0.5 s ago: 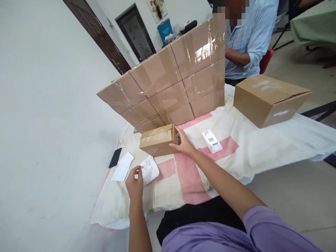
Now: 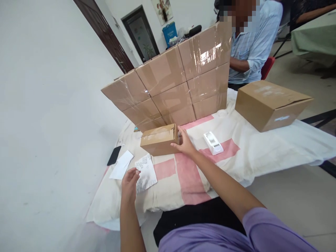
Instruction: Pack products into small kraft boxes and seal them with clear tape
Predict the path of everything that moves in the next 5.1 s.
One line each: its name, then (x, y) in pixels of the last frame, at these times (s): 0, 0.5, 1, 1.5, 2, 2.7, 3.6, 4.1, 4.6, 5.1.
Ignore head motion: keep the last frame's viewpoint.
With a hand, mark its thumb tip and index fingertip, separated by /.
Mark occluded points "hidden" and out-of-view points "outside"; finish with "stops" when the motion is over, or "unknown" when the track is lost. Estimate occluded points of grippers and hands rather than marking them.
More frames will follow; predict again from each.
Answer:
small blue-bordered sticker: (139, 172) (175, 136) (172, 140) (173, 141) (173, 143) (172, 143) hidden hidden hidden hidden
left hand: (139, 170)/(137, 169) (173, 139)/(174, 137) (169, 143)/(170, 139) (172, 143)/(173, 143) (173, 144)/(172, 146) (173, 145)/(167, 145) (144, 174)/(141, 173) (142, 175)/(139, 176) (144, 182)/(146, 180) (143, 181)/(144, 182)
right hand: (171, 143)/(177, 126) (178, 141)/(174, 135) (175, 140)/(173, 141) (175, 141)/(173, 142) (174, 141)/(173, 144) (174, 144)/(171, 144) (168, 146)/(169, 133) (169, 145)/(170, 135) (170, 147)/(169, 139) (170, 146)/(169, 139)

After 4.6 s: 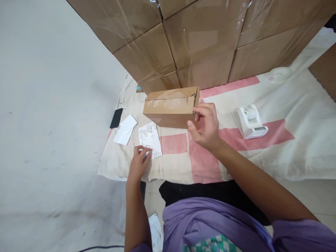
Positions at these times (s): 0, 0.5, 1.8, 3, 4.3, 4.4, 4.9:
white sticker sheet with blue-bordered labels: (150, 140) (150, 140) (148, 139) (149, 138) (153, 141) (152, 141) (143, 128)
small blue-bordered sticker: hidden hidden hidden hidden hidden (162, 148) (184, 129)
left hand: (150, 153)/(152, 151) (149, 153)/(150, 154) (149, 154)/(153, 148) (151, 153)/(152, 147) (159, 149)/(159, 148) (159, 148)/(161, 147) (158, 132)/(149, 125)
right hand: (189, 123)/(191, 112) (190, 122)/(191, 112) (189, 122)/(190, 111) (191, 120)/(190, 112) (169, 163)/(169, 160) (167, 156)/(166, 152) (185, 130)/(186, 135)

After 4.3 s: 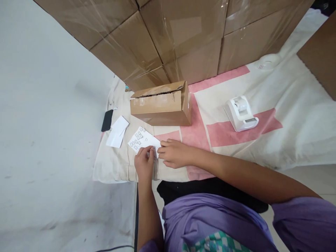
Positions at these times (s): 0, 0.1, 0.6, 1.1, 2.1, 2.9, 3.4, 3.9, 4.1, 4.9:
small kraft cardboard box: (160, 104) (160, 104) (160, 104) (165, 101) (176, 94) (179, 98) (178, 99) (178, 100) (179, 101) (175, 106)
white sticker sheet with blue-bordered labels: (145, 142) (144, 142) (138, 145) stops
small blue-bordered sticker: hidden (155, 148) (173, 128) (198, 117) (215, 90) (216, 83) (216, 87) (217, 91) (218, 93) (201, 92)
left hand: (152, 149)/(153, 148) (152, 148)/(155, 147) (149, 132)/(139, 126) unknown
right hand: (163, 162)/(164, 160) (161, 156)/(159, 152) (174, 128)/(176, 133) (195, 120)/(199, 122) (201, 113)/(208, 90) (202, 112)/(209, 82) (200, 114)/(207, 82) (201, 117)/(207, 85) (201, 118)/(208, 86) (191, 125)/(196, 94)

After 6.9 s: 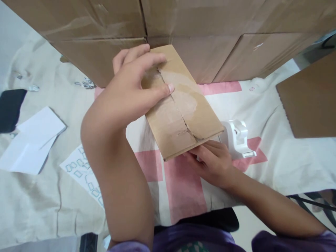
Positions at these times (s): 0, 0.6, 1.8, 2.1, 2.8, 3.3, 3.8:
left hand: (168, 91)/(168, 62) (167, 93)/(168, 62) (163, 97)/(162, 49) (163, 97)/(163, 48) (168, 91)/(165, 50) (167, 89)/(166, 50) (161, 83)/(173, 66)
right hand: (186, 150)/(188, 155) (186, 149)/(188, 155) (191, 147)/(198, 159) (189, 147)/(198, 159) (193, 148)/(196, 158) (193, 149)/(194, 155) (194, 150)/(193, 155)

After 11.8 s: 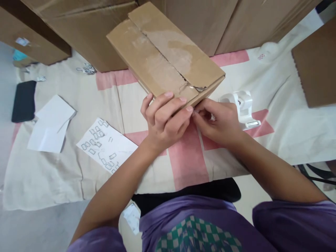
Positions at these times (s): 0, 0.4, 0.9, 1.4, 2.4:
small kraft cardboard box: (167, 57) (167, 58) (167, 58) (166, 61) (168, 64)
left hand: (186, 115)/(183, 108) (186, 116)/(183, 106) (184, 118)/(180, 107) (181, 118)/(180, 112) (182, 116)/(190, 115)

